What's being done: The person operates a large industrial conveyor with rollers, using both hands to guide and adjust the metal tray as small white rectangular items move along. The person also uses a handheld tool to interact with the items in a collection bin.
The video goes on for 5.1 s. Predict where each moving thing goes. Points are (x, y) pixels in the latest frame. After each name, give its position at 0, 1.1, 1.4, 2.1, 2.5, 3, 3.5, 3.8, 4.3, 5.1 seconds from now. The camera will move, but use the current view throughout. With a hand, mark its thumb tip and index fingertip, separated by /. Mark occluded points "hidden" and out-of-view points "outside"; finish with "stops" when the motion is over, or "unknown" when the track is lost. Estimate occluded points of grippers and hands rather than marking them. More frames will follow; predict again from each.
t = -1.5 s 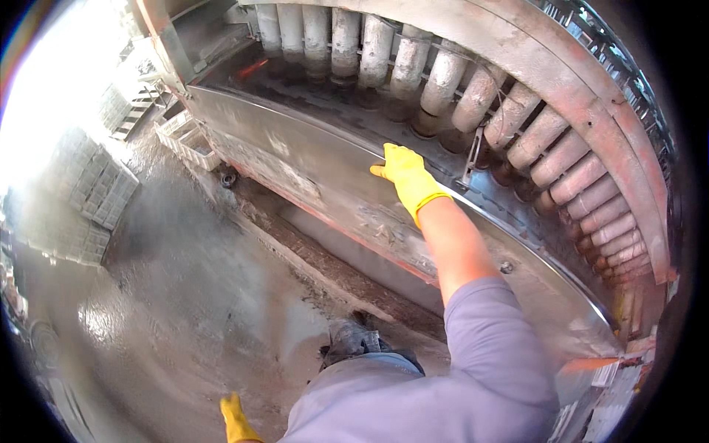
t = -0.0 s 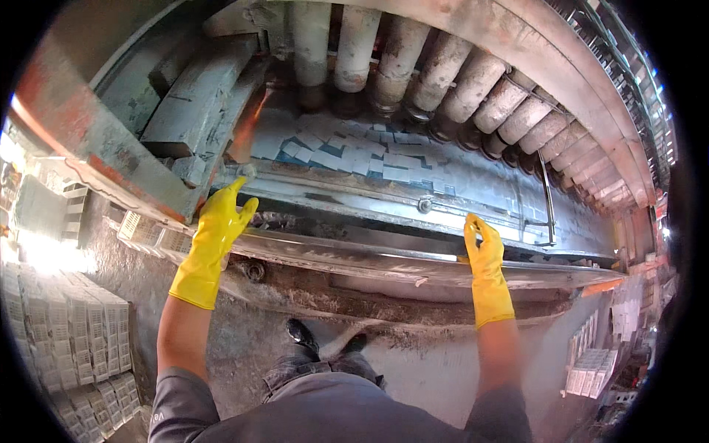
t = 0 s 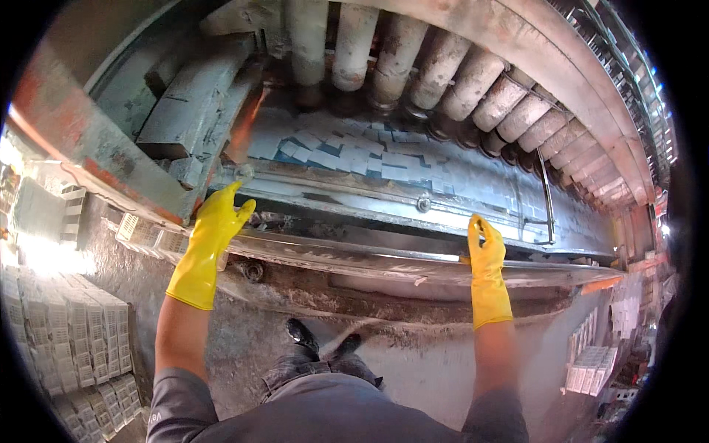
left hand: (250, 201)/(239, 180) (226, 177)/(213, 171) (226, 175)/(211, 170) (225, 165)/(211, 161) (226, 159)/(211, 156) (229, 149)/(216, 146) (228, 153)/(214, 149) (230, 161)/(216, 157) (228, 164)/(214, 160) (228, 171)/(216, 167)
right hand: (473, 222)/(475, 215) (504, 222)/(513, 225) (501, 218)/(511, 223) (500, 211)/(511, 213) (499, 203)/(511, 205) (502, 191)/(510, 204) (502, 198)/(513, 200) (505, 208)/(514, 210) (505, 209)/(513, 212) (509, 216)/(532, 212)

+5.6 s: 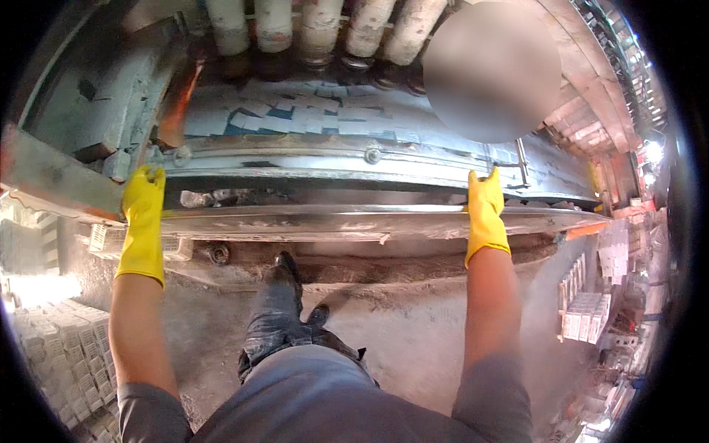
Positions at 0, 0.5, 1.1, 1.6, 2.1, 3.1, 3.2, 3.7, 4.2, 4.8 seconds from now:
left hand: (158, 169)/(147, 168) (162, 170)/(150, 167) (164, 166)/(155, 167) (164, 166)/(151, 163) (166, 164)/(154, 163) (163, 153)/(153, 156) (163, 147)/(153, 151) (162, 153)/(149, 151) (162, 162)/(150, 161) (157, 163)/(146, 161)
right hand: (471, 172)/(494, 169) (476, 173)/(501, 170) (481, 172)/(507, 169) (473, 173)/(491, 170) (471, 176)/(481, 177) (465, 154)/(481, 155) (469, 157)/(485, 155) (467, 158)/(481, 159) (467, 164)/(480, 165) (463, 167)/(477, 168)

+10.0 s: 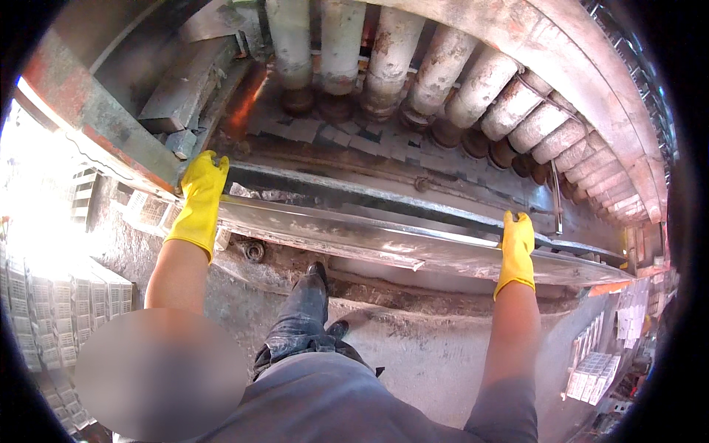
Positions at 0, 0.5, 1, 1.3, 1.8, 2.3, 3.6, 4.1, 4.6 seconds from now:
left hand: (224, 158)/(211, 154) (223, 162)/(211, 157) (225, 163)/(213, 160) (227, 163)/(215, 159) (228, 162)/(215, 159) (226, 157)/(213, 152) (216, 146)/(203, 147) (223, 145)/(212, 145) (240, 117)/(236, 113)
right hand: (508, 210)/(518, 212) (507, 211)/(516, 215) (507, 214)/(514, 218) (508, 217)/(518, 220) (508, 216)/(516, 219) (506, 210)/(516, 214) (510, 193)/(522, 196) (494, 187)/(504, 191) (462, 197)/(465, 194)

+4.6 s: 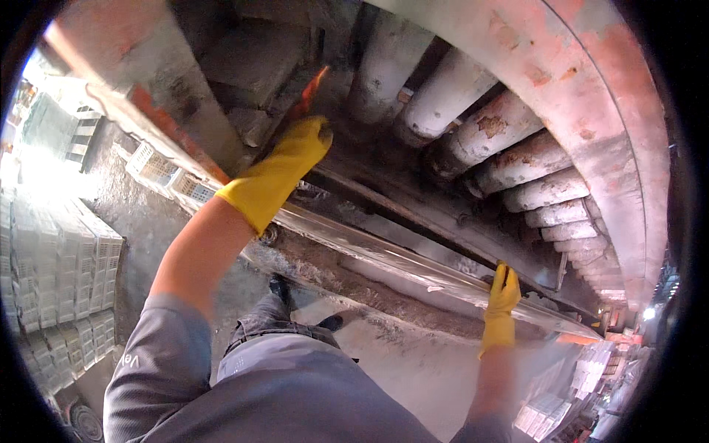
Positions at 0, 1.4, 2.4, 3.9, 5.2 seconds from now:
left hand: (329, 132)/(321, 122) (326, 82)/(318, 83) (384, 209)/(388, 205) (382, 231)/(386, 218) (293, 186)/(277, 175)
right hand: (502, 267)/(503, 263) (474, 337)/(475, 330) (473, 335)/(476, 327) (471, 330)/(476, 323) (527, 271)/(528, 273)

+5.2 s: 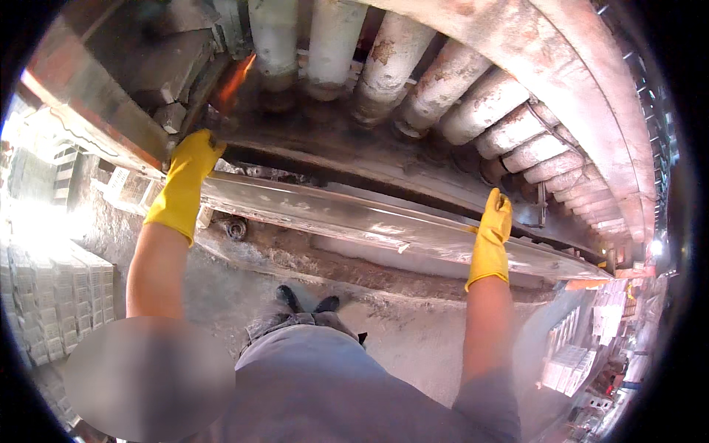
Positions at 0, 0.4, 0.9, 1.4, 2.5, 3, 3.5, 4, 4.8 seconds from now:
left hand: (222, 144)/(211, 141) (219, 137)/(207, 133) (212, 153)/(200, 152) (209, 170)/(196, 166) (206, 189)/(194, 181) (209, 192)/(197, 188) (208, 186)/(195, 181) (207, 174)/(193, 170) (211, 161)/(197, 156)
right hand: (492, 188)/(497, 195) (490, 189)/(502, 195) (484, 207)/(493, 213) (478, 227)/(490, 227) (473, 248)/(484, 250) (475, 253)/(487, 255) (477, 244)/(487, 246) (477, 231)/(486, 234) (483, 218)/(490, 222)

